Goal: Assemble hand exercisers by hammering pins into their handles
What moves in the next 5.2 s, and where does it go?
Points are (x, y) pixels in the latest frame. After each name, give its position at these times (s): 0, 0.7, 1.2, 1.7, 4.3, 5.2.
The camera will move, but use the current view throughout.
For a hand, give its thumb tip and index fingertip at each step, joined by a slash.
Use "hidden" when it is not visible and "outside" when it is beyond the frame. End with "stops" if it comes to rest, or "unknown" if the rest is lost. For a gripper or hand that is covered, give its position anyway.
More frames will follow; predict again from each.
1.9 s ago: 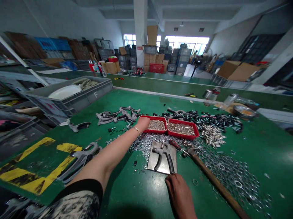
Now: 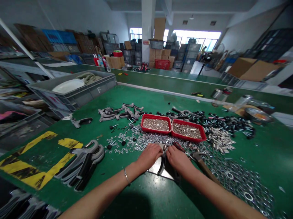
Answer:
gray and black hand exerciser: (165, 158) (167, 158) (168, 160) (167, 158) (79, 160) hidden
wooden-handled claw hammer: (206, 170) (208, 171) (191, 157) (186, 155) hidden (213, 193)
left hand: (163, 154)/(162, 154) (160, 149)/(161, 149) (155, 149)/(156, 148) (164, 141)/(166, 143) (76, 146)/(81, 137) unknown
right hand: (169, 154)/(167, 156) (210, 174)/(216, 176) (184, 162)/(183, 164) (184, 159)/(185, 166) unknown

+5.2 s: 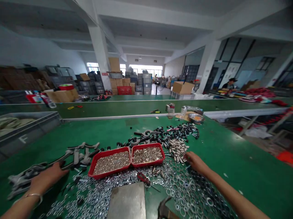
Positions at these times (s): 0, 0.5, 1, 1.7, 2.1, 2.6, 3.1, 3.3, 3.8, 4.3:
gray and black short exerciser handle: hidden (66, 176) (46, 186) (75, 213) outside outside outside (121, 198) (127, 191) (132, 213)
small steel spring: hidden hidden (180, 166) outside outside outside outside (143, 197) (135, 191) (136, 190)
right hand: (187, 159)/(185, 160) (184, 161)/(184, 162) (177, 158)/(178, 165) outside/(140, 218) (145, 218)/(142, 216) outside outside (140, 200)/(142, 194) (133, 192)/(137, 186) (135, 188)/(136, 190)

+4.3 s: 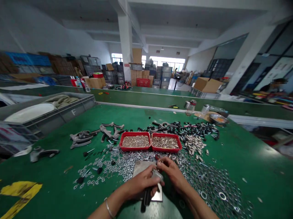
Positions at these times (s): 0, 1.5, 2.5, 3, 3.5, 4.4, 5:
gray and black short exerciser handle: (155, 179) (151, 163) (149, 164) (149, 165) (149, 163) (147, 165) (150, 162)
small steel spring: (158, 164) (149, 149) (147, 149) (146, 148) (146, 148) (144, 156) (146, 152)
left hand: (159, 178)/(161, 174) (151, 153)/(153, 152) unknown
right hand: (158, 162)/(157, 164) (155, 163)/(152, 158) (166, 162)/(164, 158) (163, 163)/(158, 159) (157, 163)/(157, 160) (154, 165)/(152, 178) (152, 166)/(154, 167)

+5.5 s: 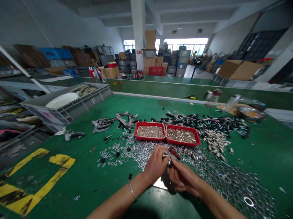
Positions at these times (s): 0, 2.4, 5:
wooden-handled claw hammer: hidden (210, 179) (193, 182)
gray and black short exerciser handle: (167, 161) (163, 165) (162, 163)
small steel spring: (165, 155) (169, 161) hidden
left hand: (167, 153)/(168, 153) (164, 156)/(162, 159) (117, 125)/(116, 125)
right hand: (172, 158)/(169, 174) (216, 195)/(208, 190) unknown

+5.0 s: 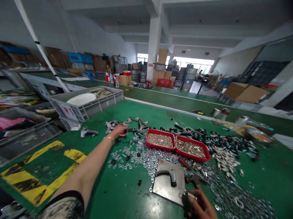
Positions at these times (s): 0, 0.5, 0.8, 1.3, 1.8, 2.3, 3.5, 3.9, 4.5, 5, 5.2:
gray and black short exerciser handle: (169, 174) (167, 190) (165, 204) outside outside (191, 196) (182, 201) (179, 194) (175, 183) stops
gray and black hooked exerciser handle: (128, 130) (132, 153) (136, 173) outside outside (143, 183) (173, 182) (181, 200) (170, 170) (168, 172) (168, 172)
small steel spring: hidden hidden hidden outside outside (211, 201) (186, 184) (183, 179) (178, 172) stops
left hand: (129, 129)/(128, 129) (169, 177)/(170, 180) (171, 190)/(172, 181) outside outside (153, 198)/(150, 179) (180, 192)/(177, 187) outside/(188, 198) (180, 166)/(174, 160) (185, 146)/(184, 148) (185, 143)/(185, 143)

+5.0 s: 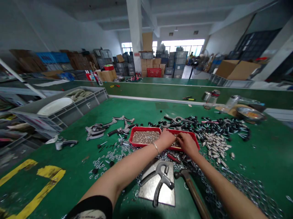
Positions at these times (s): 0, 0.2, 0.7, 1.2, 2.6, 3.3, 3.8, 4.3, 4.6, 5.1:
wooden-handled claw hammer: (193, 192) (193, 192) (193, 192) (193, 192) (200, 201) (190, 201) (194, 204) (197, 208) stops
red-handled screwdriver: (174, 158) (174, 158) (174, 158) (174, 158) (174, 158) (174, 158) (173, 158) (171, 161) (170, 163) (159, 162)
gray and black short exerciser handle: (163, 182) (163, 182) (163, 182) (163, 182) (165, 186) (164, 183) (162, 188) stops
gray and black hooked exerciser handle: (157, 170) (157, 170) (159, 169) (162, 164) (163, 169) (162, 166) (153, 179) (153, 179) (153, 179) (152, 184)
small steel spring: (167, 170) (167, 170) (166, 170) (164, 169) (168, 174) (160, 172) (156, 170) (156, 168) (156, 168) hidden
left hand: (174, 139)/(173, 142) (173, 137)/(173, 136) (160, 164)/(160, 165) (162, 168)/(160, 171) (160, 191)/(165, 179) (159, 189)/(157, 162) (148, 181)/(151, 170) (155, 188)/(154, 174) stops
right hand: (179, 139)/(178, 139) (180, 136)/(179, 136) (174, 163)/(174, 166) (168, 165)/(169, 167) (193, 189)/(193, 189) (186, 185)/(186, 194) (177, 162)/(178, 164) (166, 163)/(168, 165) (164, 165)/(166, 167) (155, 168)/(156, 167)

